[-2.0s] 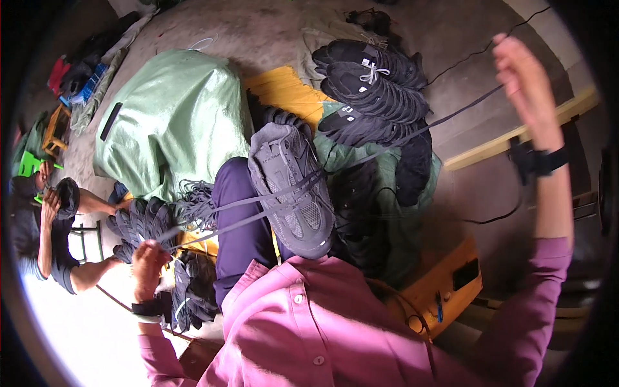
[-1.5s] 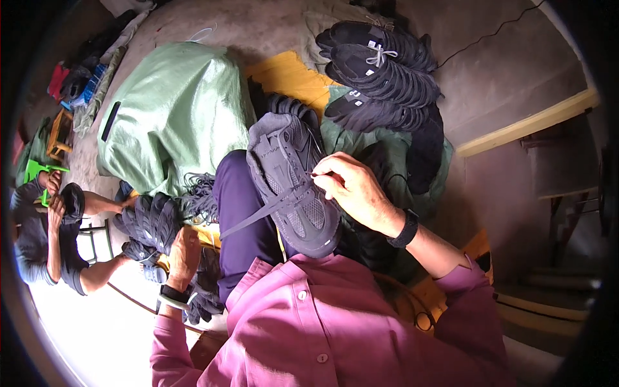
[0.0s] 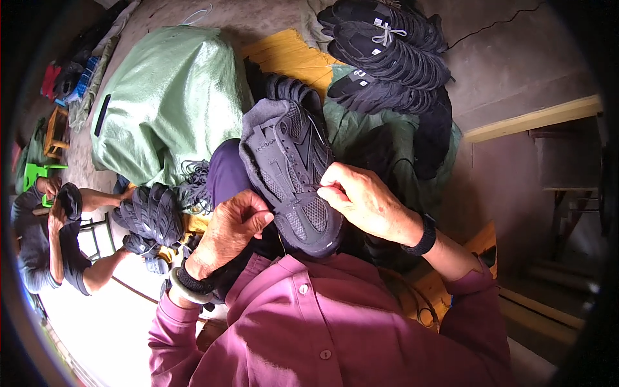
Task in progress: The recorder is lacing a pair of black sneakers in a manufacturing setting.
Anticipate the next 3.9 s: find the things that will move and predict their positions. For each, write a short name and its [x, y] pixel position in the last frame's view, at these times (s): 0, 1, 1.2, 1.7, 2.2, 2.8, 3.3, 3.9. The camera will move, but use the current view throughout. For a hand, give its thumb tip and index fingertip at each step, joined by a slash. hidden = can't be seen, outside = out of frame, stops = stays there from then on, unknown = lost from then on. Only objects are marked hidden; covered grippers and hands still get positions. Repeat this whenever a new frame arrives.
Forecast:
dark grey sneaker, partly laced: [290, 177] [300, 173] [299, 166] [302, 165] [303, 164] [303, 162] [297, 171] [293, 179]
dark grey flat shoelace: [295, 199] [308, 193] [307, 192] [307, 200] [305, 196] [304, 199] [301, 197] [273, 190]
left hand: [271, 215]/[265, 216] [296, 190]/[298, 191] [301, 194]/[300, 198] [302, 203]/[299, 208] [302, 197]/[297, 200] [301, 197]/[300, 201] [284, 200]/[284, 190] [56, 183]/[54, 184]
right hand: [322, 194]/[331, 185] [325, 194]/[335, 195] [323, 194]/[331, 194] [310, 203]/[312, 203] [306, 198]/[319, 202] [310, 202]/[314, 204] [305, 204]/[314, 204] [322, 190]/[321, 199]

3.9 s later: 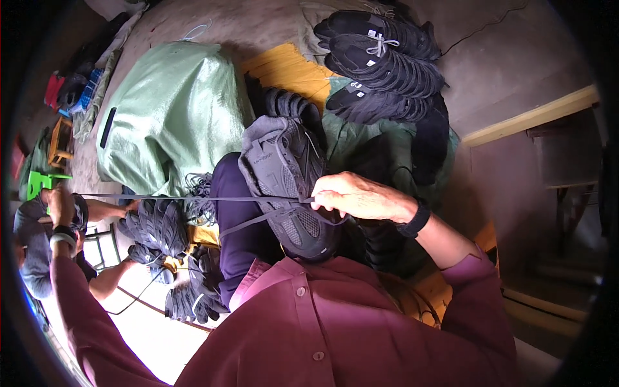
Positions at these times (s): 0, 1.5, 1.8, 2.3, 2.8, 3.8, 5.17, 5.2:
dark grey sneaker, partly laced: [288, 188] [290, 185] [288, 185] [283, 183] [283, 185] [286, 184] [276, 179] [276, 179]
dark grey flat shoelace: [276, 200] [293, 203] [287, 202] [273, 199] [272, 197] [273, 201] [265, 214] [265, 214]
left hand: [65, 190]/[63, 191] [268, 203]/[264, 207] [228, 200]/[226, 204] [128, 193]/[131, 200] [189, 179]/[185, 164] [248, 194]/[247, 196] [254, 224]/[259, 224] [256, 224]/[260, 224]
right hand: [319, 199]/[319, 207] [341, 175]/[337, 170] [333, 178]/[327, 171] [311, 206]/[305, 191] [311, 199]/[301, 191] [300, 190]/[305, 187] [276, 199]/[271, 196] [277, 199]/[271, 196]

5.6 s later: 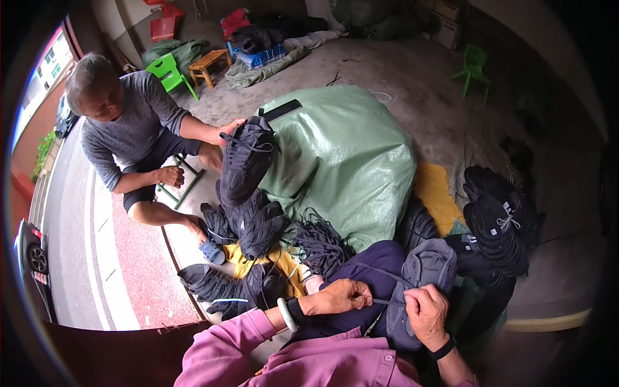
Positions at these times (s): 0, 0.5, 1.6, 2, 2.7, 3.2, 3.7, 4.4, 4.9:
dark grey sneaker, partly laced: [420, 285] [419, 284] [415, 284] [415, 285] [417, 284] [416, 283] [413, 280] [414, 278] [435, 274]
dark grey sneaker, fully laced: [247, 160] [247, 160] [247, 160] [247, 160] [247, 160] [247, 160] [247, 160] [265, 159] [379, 218]
left hand: [367, 301]/[368, 303] [366, 306]/[362, 308] [353, 300]/[351, 303] [353, 300]/[351, 304] [353, 299]/[352, 303] [336, 275]/[338, 278] [209, 197]/[220, 206] [256, 190]/[273, 186] [322, 251]/[353, 248]

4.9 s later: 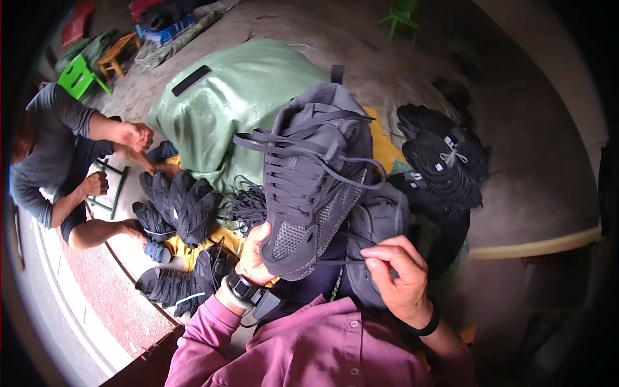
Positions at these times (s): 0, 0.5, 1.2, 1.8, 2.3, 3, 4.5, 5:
dark grey sneaker, fully laced: [309, 179] [325, 204] [320, 210] [314, 210] [309, 211] [307, 211] [309, 215] [311, 219]
left hand: [258, 226]/[291, 214] [271, 240]/[300, 231] [267, 248]/[295, 237] [270, 252]/[297, 237] [269, 255]/[294, 239] [267, 257]/[290, 238] [267, 259]/[292, 242] [266, 262]/[292, 246]
right hand: [369, 259]/[367, 251] [346, 265]/[347, 244] [339, 256]/[335, 232] [343, 254]/[346, 225] [348, 251]/[345, 226] [340, 255]/[340, 230] [340, 247]/[336, 230] [346, 240]/[350, 207]

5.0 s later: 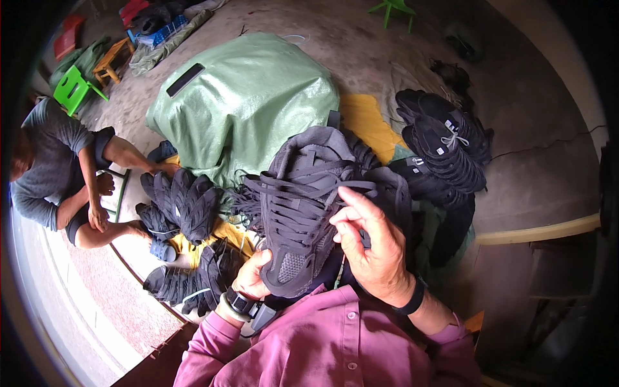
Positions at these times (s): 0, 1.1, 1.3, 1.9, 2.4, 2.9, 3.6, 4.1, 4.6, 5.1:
dark grey sneaker, fully laced: [305, 208] [307, 216] [307, 216] [305, 219] stops
right hand: [339, 226]/[340, 193] [352, 208]/[351, 197] [348, 215]/[346, 205] [338, 226]/[338, 213] [339, 222]/[343, 214] [343, 217]/[342, 208] [338, 226]/[337, 215] [335, 226]/[341, 217] [343, 219]/[348, 209] [341, 214]/[340, 206]

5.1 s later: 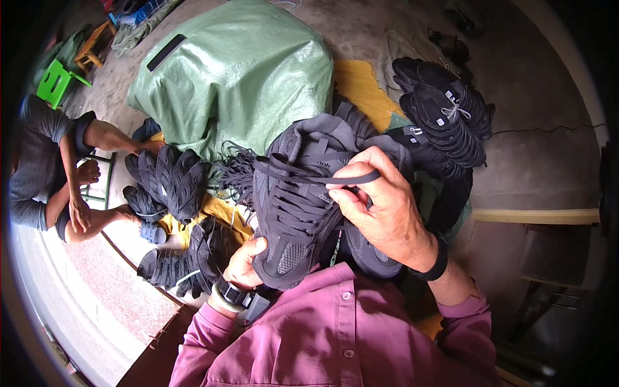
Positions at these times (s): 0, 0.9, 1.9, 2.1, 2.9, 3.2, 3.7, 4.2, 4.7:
dark grey sneaker, partly laced: [371, 242] [371, 242] [371, 242] [371, 242] [371, 242] [371, 242] [371, 242] [384, 206] [381, 205]
dark grey flat shoelace: hidden hidden hidden hidden hidden [339, 212] [339, 212] [365, 218] [363, 215]
dark grey sneaker, fully laced: [300, 198] [281, 194] [302, 193] [303, 193] [254, 178] [151, 175] [122, 175] [122, 151] [72, 137]
left hand: [262, 241]/[288, 223] [263, 238]/[289, 223] [252, 230]/[282, 220] [252, 231]/[281, 216] [217, 221]/[244, 208] [144, 218]/[150, 205] [116, 207]/[120, 196] [104, 189]/[113, 181] [182, 191]/[190, 182]
right hand: [338, 191]/[337, 182] [344, 193]/[333, 191] [328, 198]/[324, 185] [326, 201]/[325, 185] [322, 217]/[308, 187] [368, 201]/[363, 188] [413, 204]/[411, 194] [401, 219]/[397, 209] [390, 221]/[389, 212]

